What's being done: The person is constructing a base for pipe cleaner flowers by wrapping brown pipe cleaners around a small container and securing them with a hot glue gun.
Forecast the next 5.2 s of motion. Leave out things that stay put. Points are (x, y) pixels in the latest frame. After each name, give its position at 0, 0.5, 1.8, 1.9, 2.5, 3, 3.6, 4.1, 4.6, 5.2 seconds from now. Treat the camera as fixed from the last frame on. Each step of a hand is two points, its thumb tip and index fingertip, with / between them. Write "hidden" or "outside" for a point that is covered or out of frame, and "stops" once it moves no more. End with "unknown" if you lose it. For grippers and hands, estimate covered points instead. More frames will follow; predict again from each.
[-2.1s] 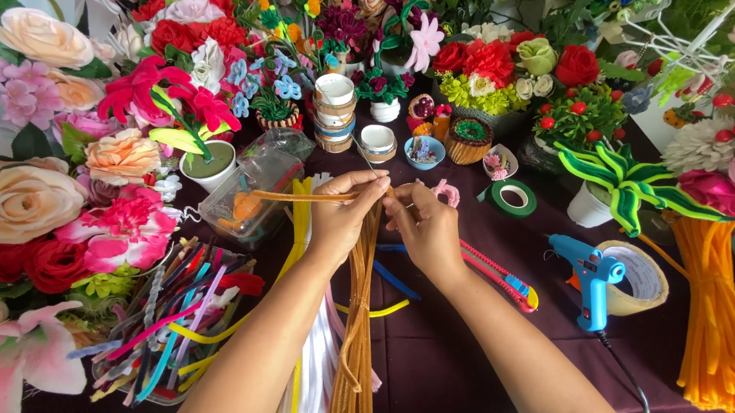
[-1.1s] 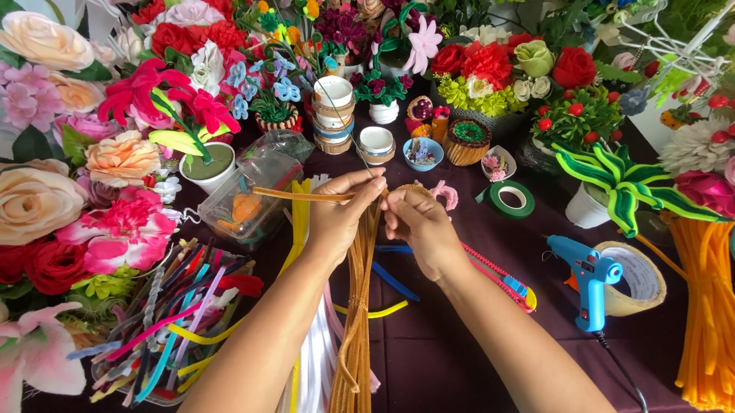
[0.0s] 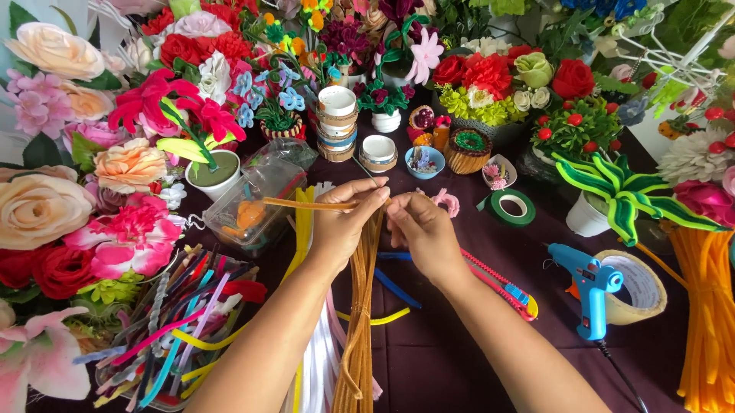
right hand: (389, 203)/(383, 217) (391, 205)/(385, 215) (389, 209)/(382, 210) (388, 209)/(387, 207) (384, 210)/(385, 204) (379, 219)/(389, 206) (388, 211)/(379, 226) (393, 204)/(383, 218) (377, 215)/(383, 208) (389, 206)/(386, 216)

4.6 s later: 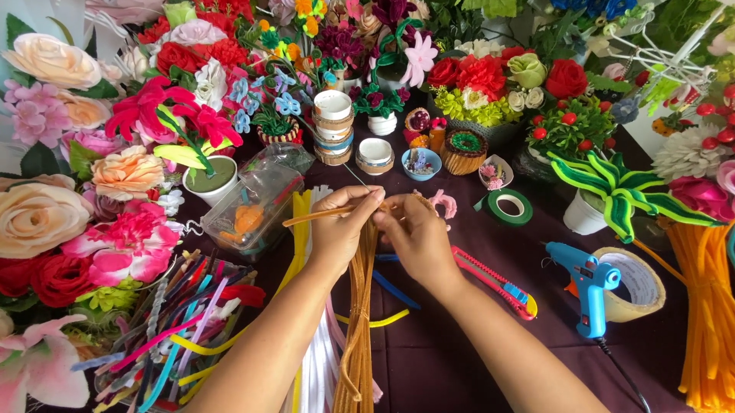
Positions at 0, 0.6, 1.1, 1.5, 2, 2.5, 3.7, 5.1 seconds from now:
right hand: (374, 217)/(380, 210) (386, 207)/(383, 217) (384, 209)/(377, 219) (386, 204)/(380, 220) (387, 205)/(380, 215) (384, 209)/(377, 214) (386, 202)/(384, 223) (387, 209)/(385, 211)

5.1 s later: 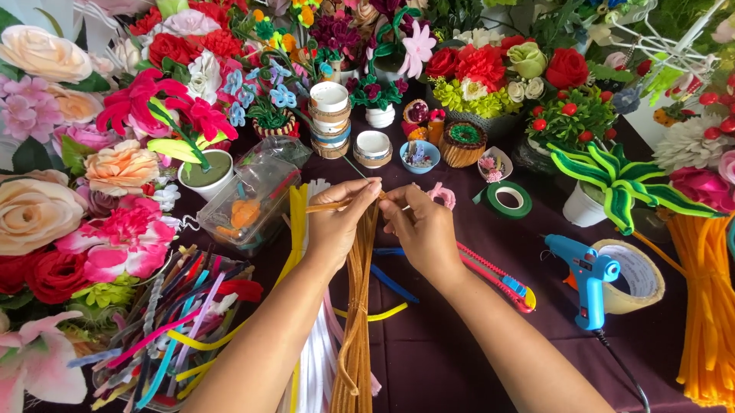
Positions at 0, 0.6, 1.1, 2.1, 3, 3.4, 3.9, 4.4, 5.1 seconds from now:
right hand: (386, 203)/(383, 204) (381, 204)/(372, 215) (382, 206)/(382, 202) (384, 201)/(377, 212) (381, 208)/(384, 198) (379, 209)/(382, 200) (385, 203)/(383, 207) (382, 203)/(377, 212) (382, 207)/(384, 201)

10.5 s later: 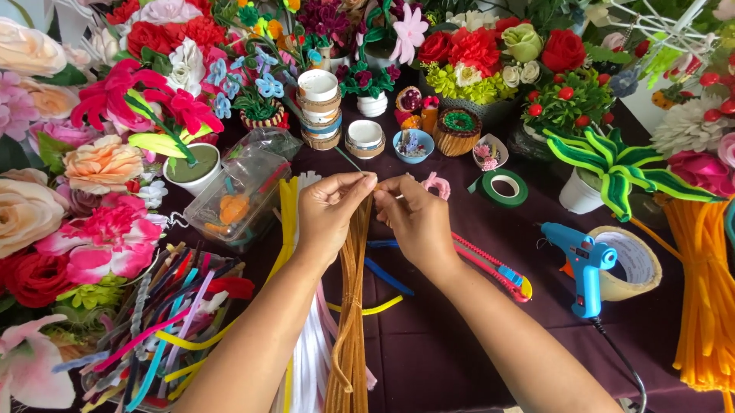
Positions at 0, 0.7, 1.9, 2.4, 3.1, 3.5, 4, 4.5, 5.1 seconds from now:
green wire wrapped with brown pipe cleaner: (371, 180) (371, 181) (355, 177) (358, 179) (359, 180) (359, 178) (363, 180) (371, 183) (371, 183)
blue hot glue gun: (585, 258) (585, 258) (585, 258) (594, 257) (651, 269) stops
left hand: (376, 179)/(375, 171) (379, 179)/(381, 171) (352, 174)/(354, 169) (354, 177)/(355, 170) (356, 177)/(355, 170) (356, 176)/(356, 169) (367, 178)/(365, 171) (374, 181)/(377, 176) (371, 182)/(372, 178)
right hand: (380, 195)/(377, 198) (378, 194)/(371, 204) (579, 256)/(601, 231) (605, 251)/(613, 245) (680, 265)/(678, 265) (651, 260)/(689, 255) (371, 224)/(383, 182) (377, 189)/(373, 202) (377, 196)/(377, 192)

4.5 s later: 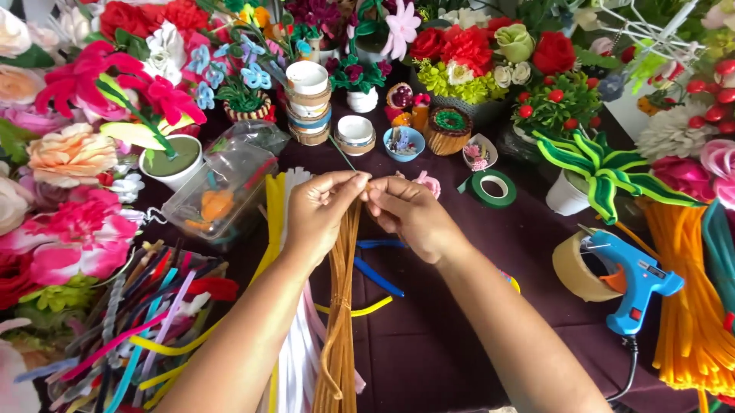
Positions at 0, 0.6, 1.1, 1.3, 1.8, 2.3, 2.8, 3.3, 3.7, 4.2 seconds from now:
right hand: (368, 187)/(364, 201) (368, 195)/(369, 190) (371, 197)/(371, 191) (373, 195)/(364, 202) (370, 187)/(361, 207) (378, 189)/(368, 204) (376, 193)/(369, 204) (375, 193)/(369, 207) (373, 185)/(374, 215) (375, 194)/(371, 208)

